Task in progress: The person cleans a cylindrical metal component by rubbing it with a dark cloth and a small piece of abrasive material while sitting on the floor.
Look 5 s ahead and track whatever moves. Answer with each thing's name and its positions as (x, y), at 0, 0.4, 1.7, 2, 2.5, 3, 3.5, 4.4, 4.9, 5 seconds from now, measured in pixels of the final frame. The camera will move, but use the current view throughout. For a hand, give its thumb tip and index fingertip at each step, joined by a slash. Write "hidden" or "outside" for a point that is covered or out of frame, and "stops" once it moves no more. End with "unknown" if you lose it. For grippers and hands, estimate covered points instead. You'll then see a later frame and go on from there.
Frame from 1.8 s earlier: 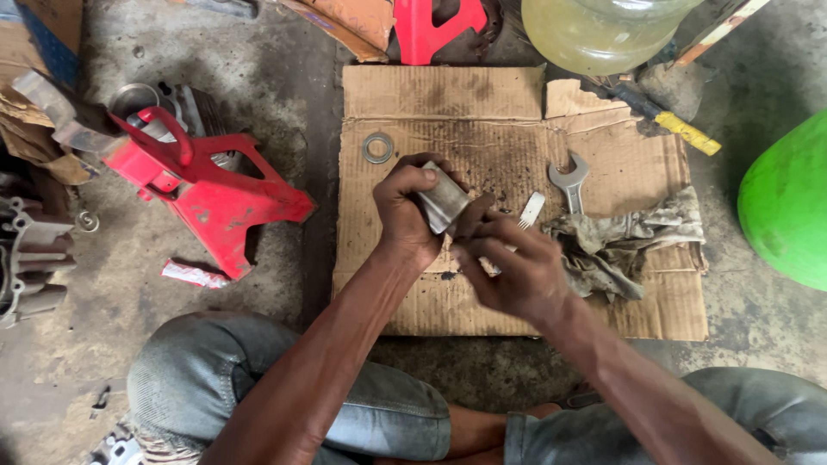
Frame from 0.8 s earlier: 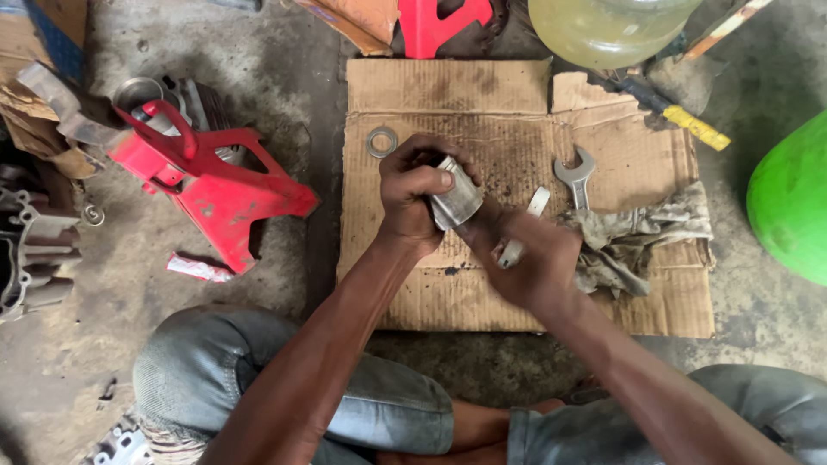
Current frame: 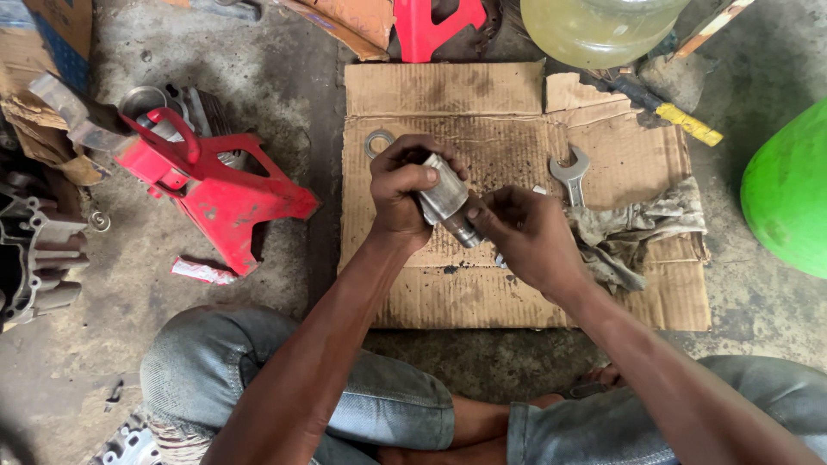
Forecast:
cylindrical metal component: (448, 199) (456, 207) (447, 200) (458, 207) (454, 213) (455, 217) (453, 210) (460, 199) (460, 202) (450, 205)
small dark piece of sandpaper: (473, 208) (486, 217) (464, 226) (474, 229) hidden hidden hidden (482, 230) (478, 232) (478, 221)
left hand: (428, 177)/(437, 150) (451, 193)/(461, 165) (441, 172)/(442, 155) (451, 184)/(453, 161) (453, 185)/(453, 165) (458, 188)/(458, 164) (459, 187)/(459, 169) (477, 195)/(472, 175) (479, 199)/(471, 181) (459, 185)/(457, 170)
right hand: (479, 220)/(483, 219) (491, 237)/(486, 201) (490, 269)/(462, 238) (474, 260)/(464, 222) (477, 278)/(470, 202) (478, 275)/(458, 221) (488, 275)/(472, 200) (489, 267)/(499, 183) (480, 254)/(492, 160) (487, 266)/(503, 156)

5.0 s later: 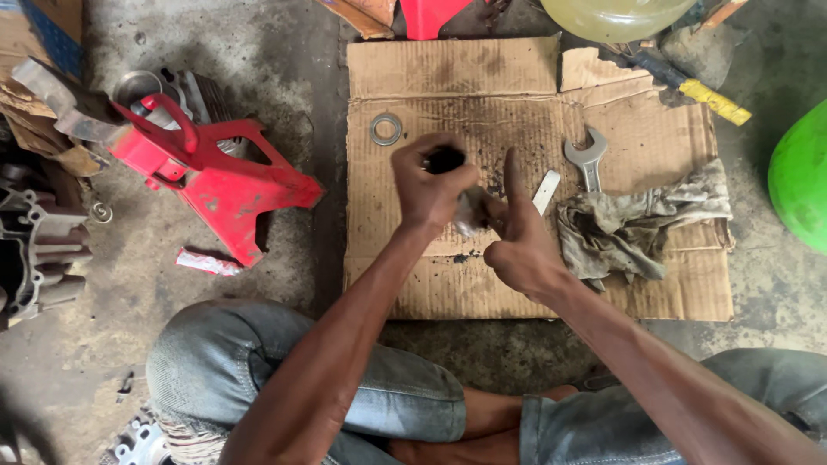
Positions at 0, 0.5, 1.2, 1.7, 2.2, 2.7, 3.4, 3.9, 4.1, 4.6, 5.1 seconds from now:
cylindrical metal component: (459, 191) (461, 201) (435, 188) (436, 208) (418, 214) (412, 219) (416, 218) (410, 218) (415, 224) stops
small dark piece of sandpaper: (488, 209) (489, 214) (490, 211) (468, 224) (470, 188) (412, 210) (410, 218) (401, 193) (405, 198) (415, 210) (422, 208)
left hand: (469, 170)/(466, 154) (465, 172)/(466, 155) (398, 161)/(425, 137) (408, 244)/(436, 188) (402, 249)/(392, 199) (414, 247)/(390, 209) (398, 252)/(387, 216) (418, 236)/(397, 214) (415, 249)/(394, 211) stops
right hand: (498, 257)/(516, 139) (494, 259)/(512, 131) (494, 213)/(479, 193) (464, 238)/(461, 215) (467, 191)/(455, 165) (424, 227)/(409, 201) (390, 257)/(411, 187) (400, 196)/(400, 177) (448, 230)/(418, 204) (463, 248)/(421, 198) (444, 236)/(415, 183)

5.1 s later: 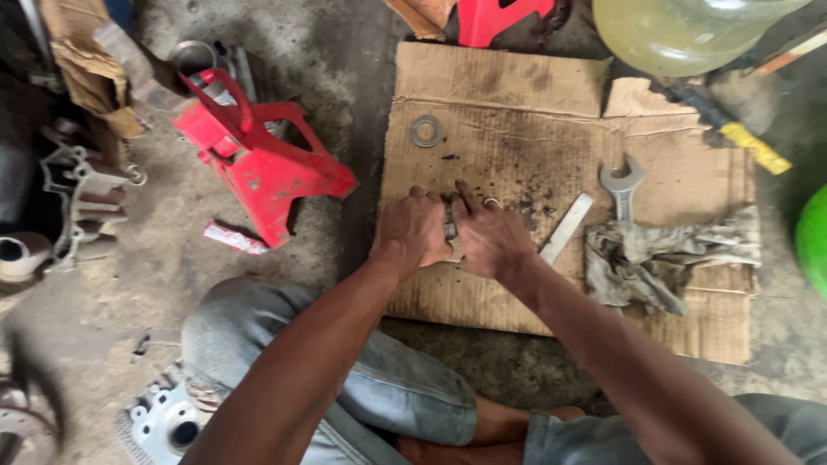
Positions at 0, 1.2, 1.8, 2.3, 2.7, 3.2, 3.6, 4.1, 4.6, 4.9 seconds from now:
cylindrical metal component: (448, 225) (455, 227) (456, 230) (469, 222) (494, 202) (498, 211) (451, 215) stops
small dark piece of sandpaper: (456, 207) (467, 221) (471, 230) (490, 233) (548, 200) (549, 219) (482, 205) (457, 198) (459, 183) (461, 185)
left hand: (440, 250)/(425, 209) (442, 246)/(434, 213) (447, 251)/(436, 214) (462, 254)/(449, 210) (479, 237)/(471, 208) (481, 246)/(480, 207) (443, 240)/(435, 196) (441, 240)/(428, 203) (447, 242)/(429, 212) (440, 234)/(432, 203)
right hand: (473, 236)/(453, 181) (504, 250)/(472, 211) (489, 247)/(470, 206) (516, 238)/(493, 222) (546, 199)/(544, 189) (550, 190)/(550, 202) (477, 186)/(489, 195) (461, 191)/(470, 184) (460, 188)/(468, 181) (458, 179)/(469, 179)

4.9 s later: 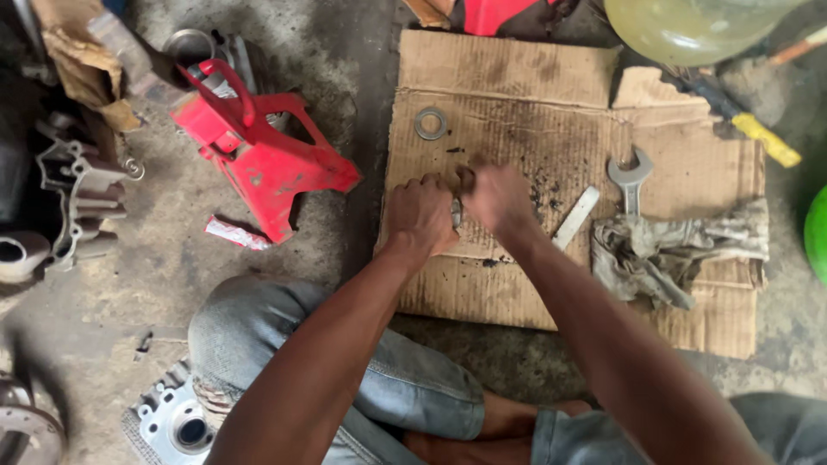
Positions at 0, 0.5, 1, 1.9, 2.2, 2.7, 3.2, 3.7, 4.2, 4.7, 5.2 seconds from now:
cylindrical metal component: (455, 212) (454, 211) (460, 210) (457, 210) (458, 202) (495, 196) (508, 194) (513, 198) (515, 195) (522, 209) (526, 210)
small dark piece of sandpaper: (465, 180) (470, 202) (474, 189) (471, 183) (485, 210) (583, 194) (520, 204) (534, 208) (529, 220) (540, 217) (518, 211)
left hand: (443, 229)/(436, 197) (448, 234)/(435, 196) (458, 233)/(445, 199) (444, 233)/(435, 212) (456, 228)/(439, 203) (518, 236)/(513, 198) (524, 243)/(513, 202) (540, 244)/(526, 201) (546, 242)/(539, 202) (529, 268)/(551, 221) (532, 261)/(547, 227)
right hand: (463, 174)/(473, 174) (466, 182)/(476, 194) (469, 169)/(475, 183) (463, 168)/(473, 184) (476, 207)/(492, 207) (581, 180)/(588, 181) (532, 203)/(523, 194) (559, 193)/(540, 197) (552, 207)/(535, 212) (570, 206)/(556, 199) (539, 204)/(538, 209)

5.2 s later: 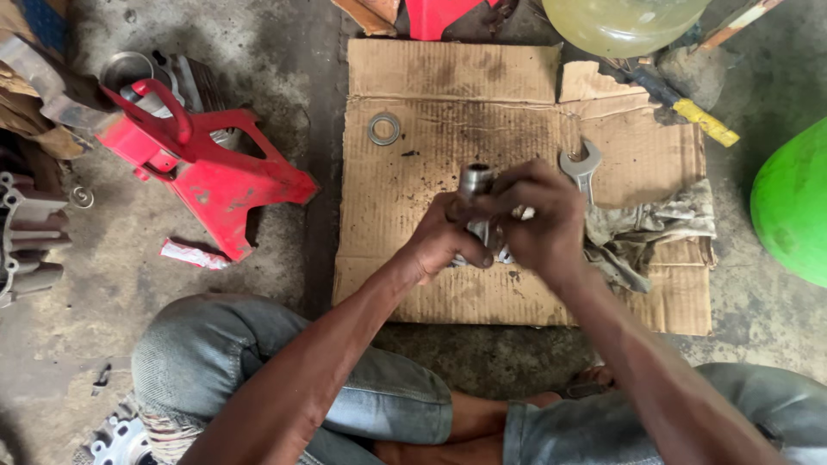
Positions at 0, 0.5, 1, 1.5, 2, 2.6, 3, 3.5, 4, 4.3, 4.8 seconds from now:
cylindrical metal component: (477, 209) (481, 207) (475, 205) (463, 204) (460, 194) (473, 201) (490, 218) (491, 207) (487, 202) (502, 236) (493, 231)
small dark piece of sandpaper: (468, 211) (472, 209) (485, 206) (530, 179) (487, 191) (499, 201) (513, 205) (516, 204) (509, 207) (503, 225) (491, 213)
left hand: (487, 259)/(499, 224) (492, 255)/(496, 224) (488, 255)/(493, 216) (473, 247)/(489, 209) (499, 234)/(486, 197) (501, 239)/(472, 205) (508, 272)/(509, 242) (501, 254)/(486, 227) (505, 238)/(487, 226) (494, 281)/(534, 242) (504, 264)/(515, 244)
right hand: (488, 203)/(486, 207) (495, 212)/(496, 213) (496, 205)/(499, 205) (530, 165)/(523, 162) (488, 203)/(483, 188) (477, 212)/(494, 155) (493, 216)/(486, 152) (480, 211)/(514, 165) (472, 221)/(508, 172) (532, 227)/(477, 179) (502, 209)/(472, 169)

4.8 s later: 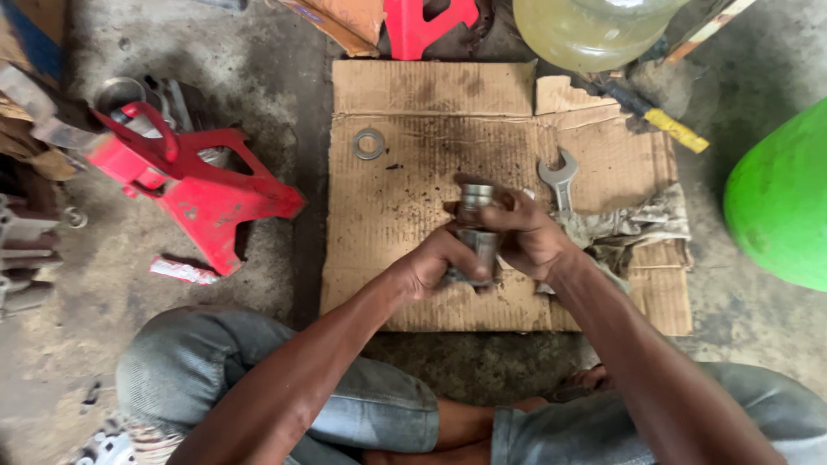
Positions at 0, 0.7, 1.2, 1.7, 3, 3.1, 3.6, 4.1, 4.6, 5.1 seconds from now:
cylindrical metal component: (476, 235) (482, 240) (486, 225) (481, 219) (487, 213) (485, 211) (481, 209) (484, 226) (493, 233) (492, 235)
left hand: (487, 266)/(498, 248) (475, 275)/(501, 259) (507, 269)/(501, 249) (490, 257)/(481, 237) (508, 253)/(495, 256) (491, 244)/(475, 241) (498, 255)/(483, 254) (500, 263)/(501, 249) (498, 269)/(498, 264) (507, 282)/(503, 268)
right hand: (481, 213)/(454, 177) (498, 223)/(454, 178) (479, 210)/(481, 171) (465, 213)/(493, 175) (477, 220)/(493, 170) (474, 218)/(512, 176) (470, 204)/(472, 181) (487, 203)/(459, 172) (483, 214)/(456, 178) (469, 211)/(454, 183)

